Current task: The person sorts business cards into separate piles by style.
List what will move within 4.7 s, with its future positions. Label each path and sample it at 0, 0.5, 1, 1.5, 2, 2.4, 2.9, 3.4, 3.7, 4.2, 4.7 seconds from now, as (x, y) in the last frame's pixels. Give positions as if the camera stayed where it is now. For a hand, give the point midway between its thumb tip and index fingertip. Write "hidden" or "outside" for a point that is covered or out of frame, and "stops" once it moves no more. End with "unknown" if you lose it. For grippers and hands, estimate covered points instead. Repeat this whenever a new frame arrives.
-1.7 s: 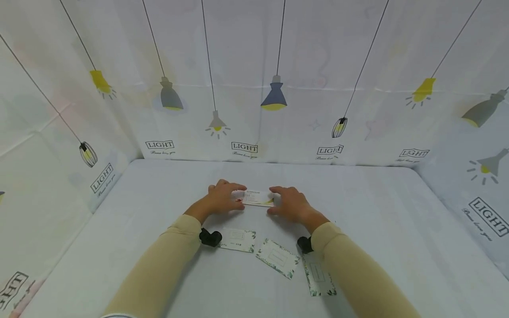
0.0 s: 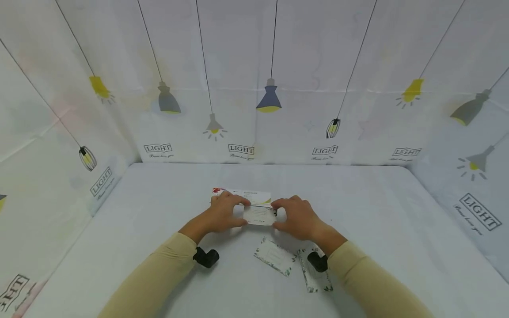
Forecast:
green leaf-bordered business card: (260, 215) (284, 201) (286, 199) (286, 200) (286, 200) (286, 200) (286, 200) (286, 200) hidden hidden hidden
green leaf-bordered business card: (275, 256) (275, 256) (275, 256) (275, 256) (275, 256) (275, 256) (276, 249) (286, 215) (289, 202) stops
left hand: (256, 213) (279, 198) (284, 197) (282, 198) (277, 209) (271, 245) (268, 242) (278, 213) (284, 201) stops
right hand: (277, 215) (301, 198) (304, 197) (302, 198) (300, 206) (287, 248) (291, 248) (303, 216) (306, 202) (302, 199) (303, 198)

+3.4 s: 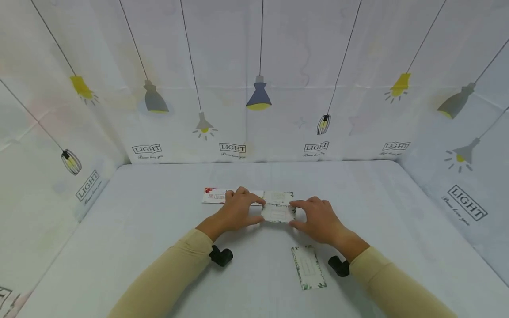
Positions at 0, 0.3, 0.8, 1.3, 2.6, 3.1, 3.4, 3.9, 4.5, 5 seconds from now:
green leaf-bordered business card: (278, 213) (281, 200) stops
green leaf-bordered business card: (308, 267) (308, 267) (308, 267) (308, 267) (286, 235) (280, 230) (282, 230) (284, 232) (282, 222) (284, 226)
left hand: (271, 211) (277, 199) (274, 195) (274, 196) (289, 224) (281, 220) (280, 219) (281, 225) (278, 215) (280, 221)
right hand: (295, 213) (298, 199) (295, 196) (295, 196) (293, 209) (291, 214) (292, 224) (293, 226) (294, 218) (294, 224)

